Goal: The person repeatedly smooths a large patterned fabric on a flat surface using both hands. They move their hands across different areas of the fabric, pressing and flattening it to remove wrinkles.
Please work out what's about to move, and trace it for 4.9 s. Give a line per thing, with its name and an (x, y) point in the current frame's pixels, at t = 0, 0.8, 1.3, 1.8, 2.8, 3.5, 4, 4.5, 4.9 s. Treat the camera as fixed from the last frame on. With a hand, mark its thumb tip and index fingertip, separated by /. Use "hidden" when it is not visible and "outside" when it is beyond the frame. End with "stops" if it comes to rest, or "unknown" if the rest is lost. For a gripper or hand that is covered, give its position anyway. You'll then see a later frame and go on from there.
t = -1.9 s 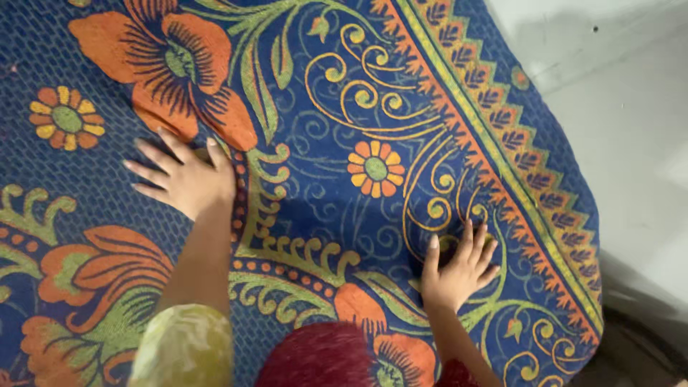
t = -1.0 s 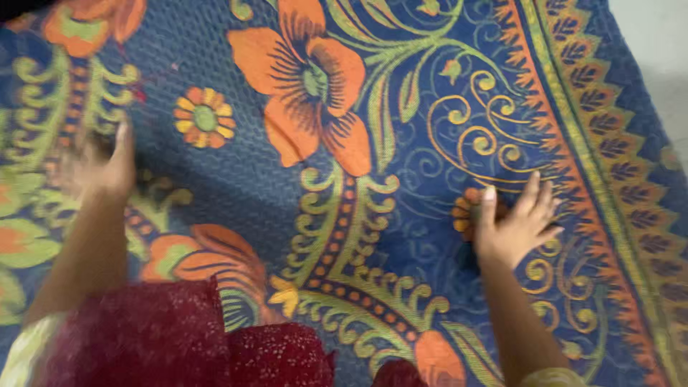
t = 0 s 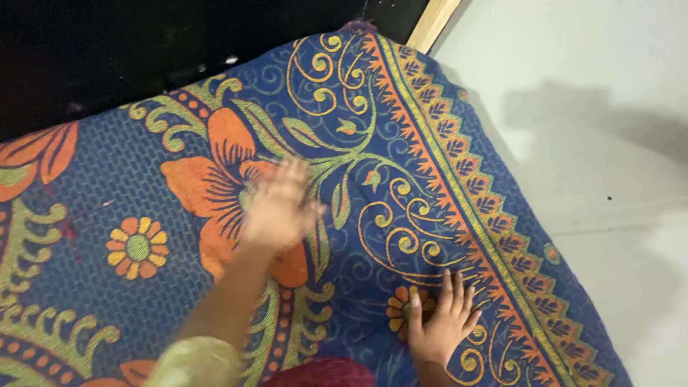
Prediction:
blue floral patterned fabric: (301, 231) (333, 199) (332, 181) (309, 224) (344, 276) (354, 303) (390, 344) (386, 355) (370, 381)
left hand: (321, 206)/(302, 164) (431, 160)/(420, 122) (424, 139)/(413, 105) (398, 316)/(410, 273) (369, 333)/(347, 287) (369, 331)/(345, 286) (366, 328)/(344, 283) outside/(434, 348) (356, 381)/(335, 335)
right hand: (413, 295)/(450, 272) (411, 302)/(450, 276) (409, 297)/(449, 270) (416, 299)/(453, 273) (485, 320)/(502, 282) outside outside outside outside

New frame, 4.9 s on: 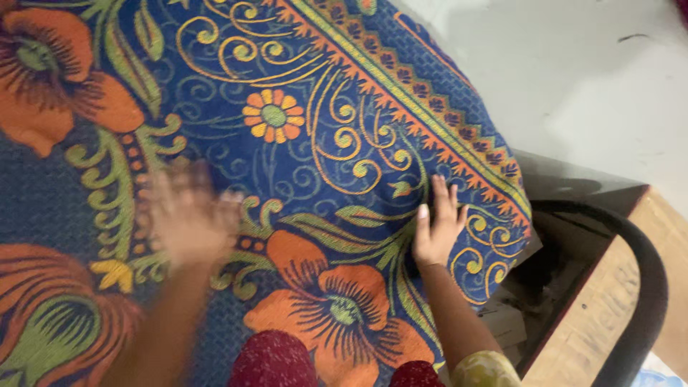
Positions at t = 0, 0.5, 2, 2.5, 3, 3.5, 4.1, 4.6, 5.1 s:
blue floral patterned fabric: (247, 188) (207, 252) outside outside outside outside outside outside outside
left hand: (233, 193)/(197, 162) (66, 340)/(4, 328) outside outside outside outside outside outside outside
right hand: (421, 205)/(436, 178) (411, 244)/(426, 211) (96, 364)/(97, 313) (104, 363)/(104, 311) outside outside outside outside outside

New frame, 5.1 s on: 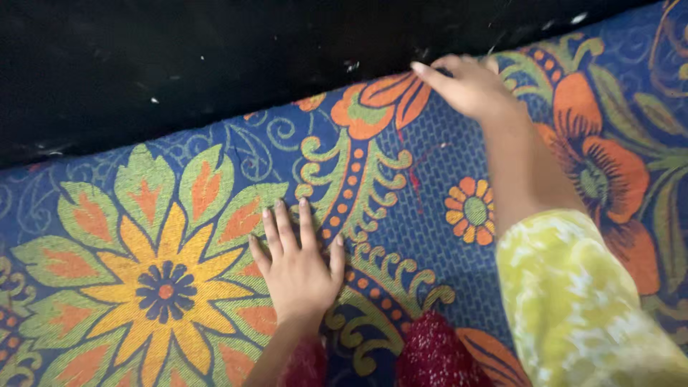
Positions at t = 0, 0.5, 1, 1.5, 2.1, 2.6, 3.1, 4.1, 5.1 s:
blue floral patterned fabric: (355, 242) (362, 234) (381, 243) (342, 252) (255, 279) (241, 301) (233, 331) outside outside
left hand: (337, 237)/(299, 201) (338, 235)/(300, 199) (333, 235)/(295, 199) (234, 198)/(216, 166) (217, 269)/(184, 227) (69, 286)/(35, 262) outside/(130, 359) outside outside
right hand: (421, 74)/(441, 60) (363, 135)/(410, 84) (372, 295)/(400, 257) (368, 298)/(399, 262) (372, 299)/(401, 261) (370, 300)/(399, 261) (376, 299)/(402, 260) outside outside

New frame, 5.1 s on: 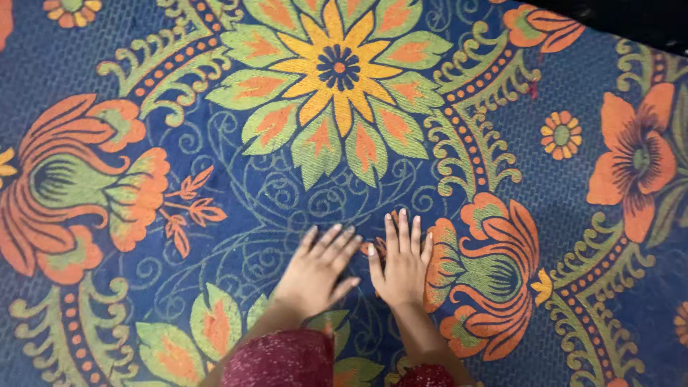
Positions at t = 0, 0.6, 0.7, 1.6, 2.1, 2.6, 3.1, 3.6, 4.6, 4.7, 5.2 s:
blue floral patterned fabric: (339, 199) (349, 225) (351, 225) (302, 234) (182, 205) (134, 180) (139, 161) (108, 141) (163, 44) (174, 44) (215, 41)
left hand: (359, 279)/(357, 235) (412, 339)/(411, 292) (425, 379)/(424, 326) (329, 347)/(304, 305) (208, 327)/(213, 272) (124, 231)/(102, 176) (86, 129)/(72, 85) (23, 110)/outside outside (218, 4)/outside outside
right hand: (370, 246)/(390, 214) (450, 270)/(473, 256) (457, 307)/(489, 295) (364, 329)/(402, 308) (251, 259)/(288, 232) (224, 241)/(265, 223) (219, 242)/(260, 222) (205, 130)/(244, 107) (191, 105)/(221, 76) (193, 105)/(222, 77) (234, 128)/(243, 102)

